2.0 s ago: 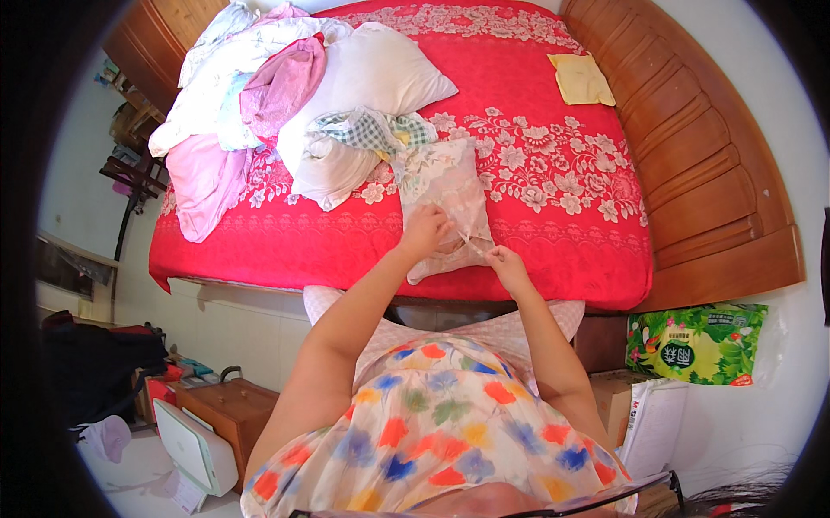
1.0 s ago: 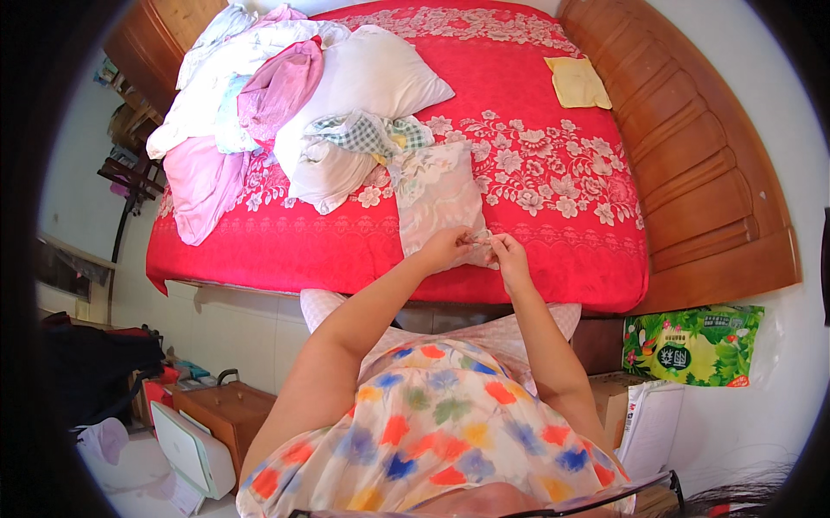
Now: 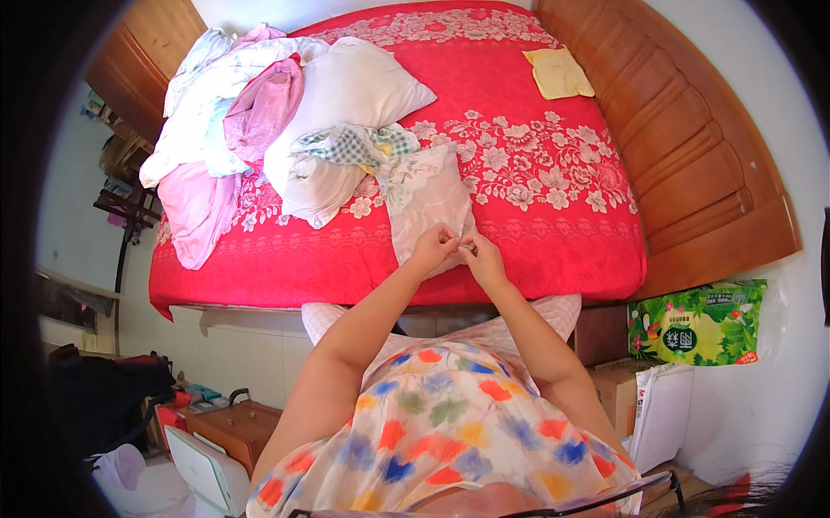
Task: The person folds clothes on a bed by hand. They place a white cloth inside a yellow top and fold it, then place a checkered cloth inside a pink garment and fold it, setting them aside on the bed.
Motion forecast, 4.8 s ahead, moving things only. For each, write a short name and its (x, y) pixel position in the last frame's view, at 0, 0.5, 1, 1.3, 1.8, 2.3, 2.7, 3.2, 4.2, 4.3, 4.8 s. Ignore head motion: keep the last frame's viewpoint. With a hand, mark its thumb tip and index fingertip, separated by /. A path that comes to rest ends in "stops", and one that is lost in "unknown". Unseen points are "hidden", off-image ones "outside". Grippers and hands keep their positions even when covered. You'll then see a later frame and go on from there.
left hand: (457, 240)/(454, 238) (456, 248)/(453, 242) (457, 253)/(451, 248) (442, 250)/(440, 248) (421, 259)/(418, 252) (403, 277)/(400, 263) (403, 268)/(400, 263) (409, 265)/(411, 262) (419, 237)/(421, 238) (424, 242)/(425, 241) (421, 247)/(421, 253)
right hand: (461, 250)/(464, 243) (464, 252)/(462, 247) (465, 250)/(462, 248) (474, 252)/(474, 249) (502, 257)/(501, 252) (467, 267)/(465, 264) (461, 271)/(458, 267) (422, 275)/(418, 274) (443, 267)/(439, 279) (440, 257)/(435, 265) (428, 253)/(432, 240)

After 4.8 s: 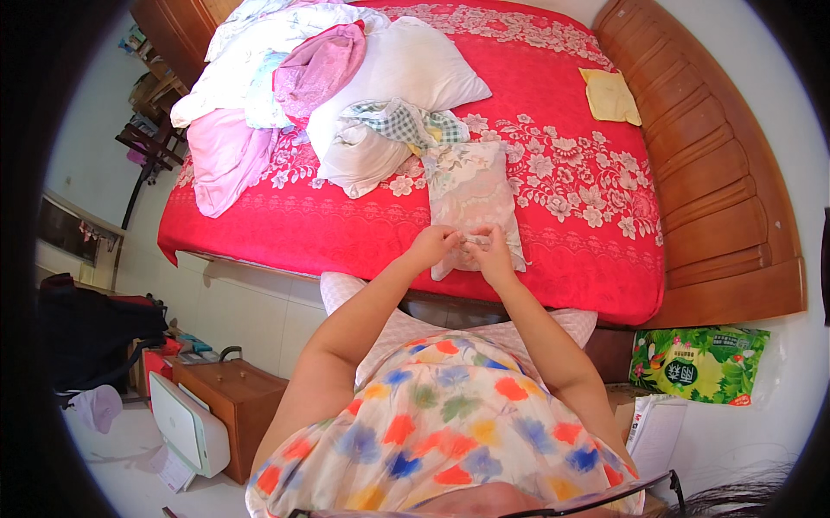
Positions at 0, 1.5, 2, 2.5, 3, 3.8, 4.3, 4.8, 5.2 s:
left hand: (461, 237)/(458, 242) (428, 226)/(426, 227) (461, 248)/(464, 243) (457, 236)/(456, 236) (456, 239)/(453, 235) (447, 244)/(446, 235) (454, 249)/(449, 242) stops
right hand: (467, 243)/(473, 232) (486, 262)/(485, 265) (478, 258)/(475, 264) (475, 236)/(481, 221) (459, 244)/(463, 240) (455, 249)/(453, 248) (461, 243)/(459, 245) stops

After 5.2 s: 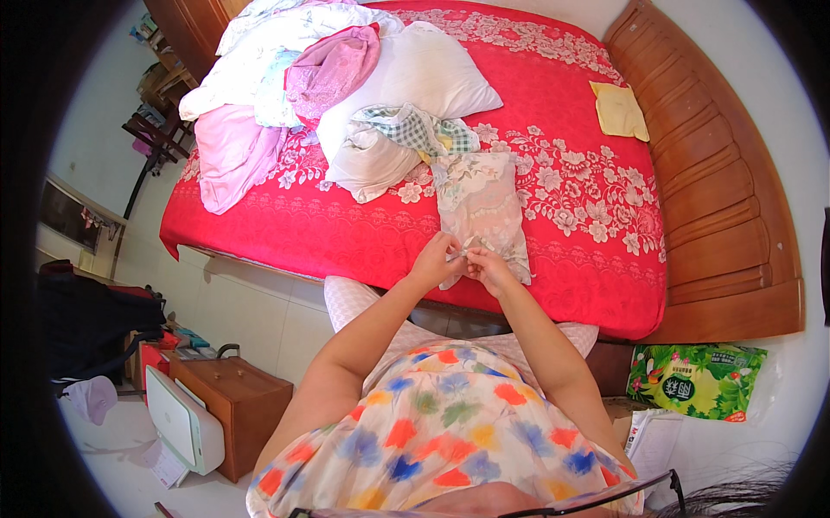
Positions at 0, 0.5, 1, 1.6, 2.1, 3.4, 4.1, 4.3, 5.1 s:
small pale pink pillow with ties: (481, 216) (480, 215) (482, 216) (480, 219) (481, 218) (528, 246) (528, 244) (522, 247) (562, 230)
left hand: (461, 257)/(455, 251) (461, 261)/(457, 250) (451, 250)/(447, 247) (438, 230)/(431, 229) (469, 214)/(469, 204) (504, 257)/(494, 222) (496, 254)/(483, 237) (495, 248)/(481, 235) (539, 241)/(540, 217)
right hand: (469, 253)/(466, 253) (469, 252)/(468, 255) (476, 256)/(474, 254) (528, 265)/(529, 258) (506, 247)/(512, 229) (557, 255)/(575, 241) (523, 251)/(542, 229) (543, 259)/(567, 252) (581, 248)/(591, 238)

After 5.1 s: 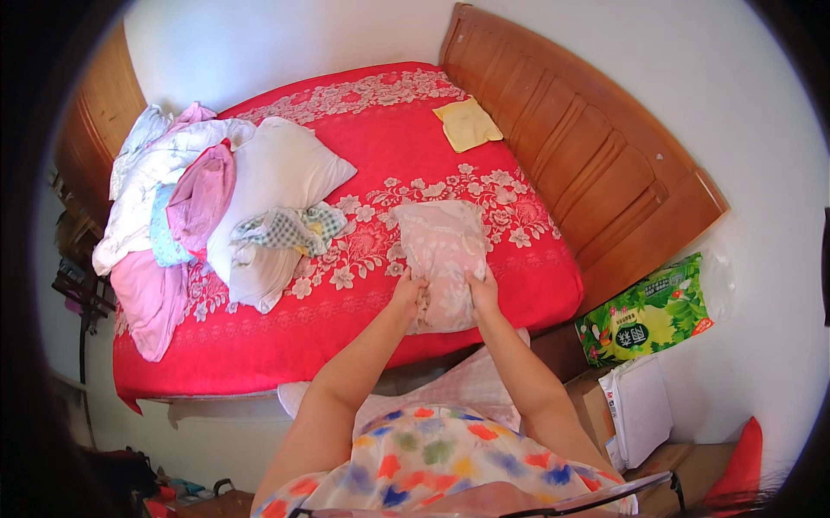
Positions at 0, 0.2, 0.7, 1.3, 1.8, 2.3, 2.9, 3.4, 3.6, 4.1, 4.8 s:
small pale pink pillow with ties: (445, 263) (444, 236) (467, 201) (490, 165) (495, 169) stops
green checkered pillowcase: (289, 229) (289, 229) (289, 229) (289, 229) (289, 229) (289, 229) (289, 235) (309, 248) (339, 260) (391, 265) (373, 303)
small cream pillow insert: (262, 276) (262, 276) (262, 276) (262, 276) (262, 276) (262, 276) (259, 290) (288, 305) (313, 309) (324, 311) (335, 317)
left hand: (427, 283)/(420, 261) (425, 261)/(420, 241) (450, 223)/(445, 208) (485, 181)/(471, 170) (467, 184)/(464, 182) (319, 249)/(315, 248) (283, 270)/(265, 248) (321, 293)/(307, 280) (359, 321)/(347, 298) (369, 325)/(355, 292) (340, 261)/(349, 258)
right hand: (466, 270)/(474, 257) (466, 244)/(474, 232) (489, 204)/(495, 198) (513, 168)/(521, 155) (480, 184)/(483, 168) (390, 197)/(389, 183) (349, 266)/(348, 252) (335, 274)/(340, 265) (359, 281)/(361, 273) (430, 250)/(421, 243) (405, 271)/(409, 253)

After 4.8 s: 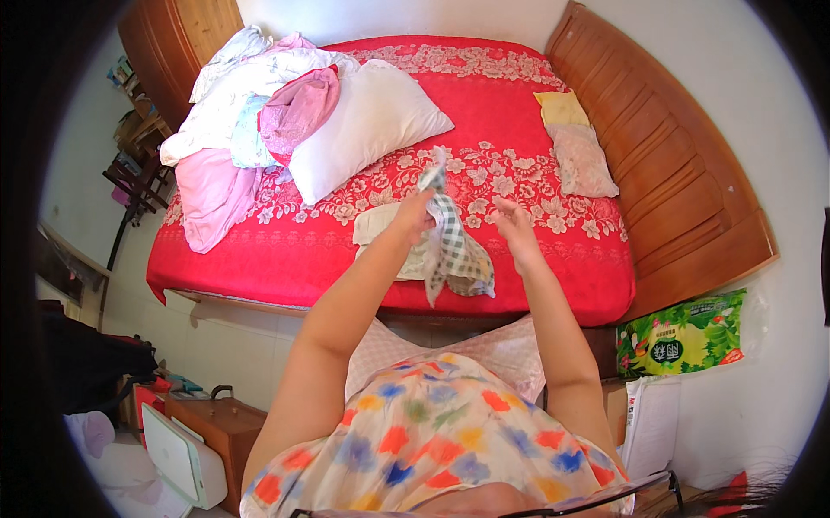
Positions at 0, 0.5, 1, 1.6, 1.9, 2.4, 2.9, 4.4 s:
green checkered pillowcase: (450, 240) (436, 217) (461, 243) (467, 228) (502, 227) (515, 182) (501, 231) (498, 218)
left hand: (432, 192)/(440, 193) (404, 178)/(410, 179) (452, 247)/(450, 218) (416, 188)/(419, 177) (442, 193)/(435, 186) (468, 156)/(471, 147) (459, 263)/(455, 249) (386, 238)/(372, 220)
right hand: (494, 214)/(498, 202) (470, 238)/(466, 228) (469, 224)/(461, 218) (526, 223)/(529, 216) (560, 207)/(562, 200) (560, 182)/(562, 169) (533, 272)/(540, 258) (453, 279)/(468, 271)

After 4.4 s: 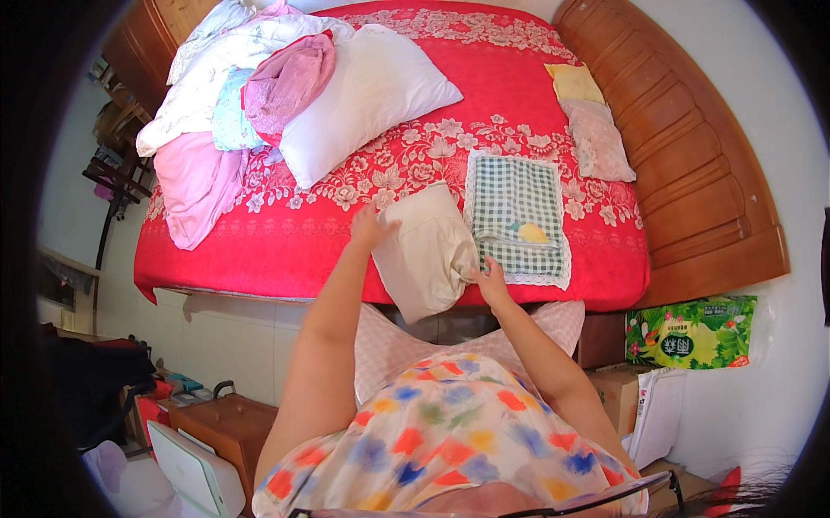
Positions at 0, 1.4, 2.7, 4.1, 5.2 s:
green checkered pillowcase: (515, 218) (515, 218) (515, 218) (523, 214) (535, 203)
small cream pillow insert: (425, 251) (544, 264) (547, 306) (550, 295) (535, 289)
left hand: (395, 224)/(378, 203) (523, 261)/(507, 239) (505, 296)/(501, 280) (474, 247)/(484, 233) (497, 228)/(504, 214)
right hand: (470, 268)/(483, 258) (577, 258)/(571, 241) (557, 275)/(569, 255) (541, 282)/(549, 272) (530, 275)/(530, 265)

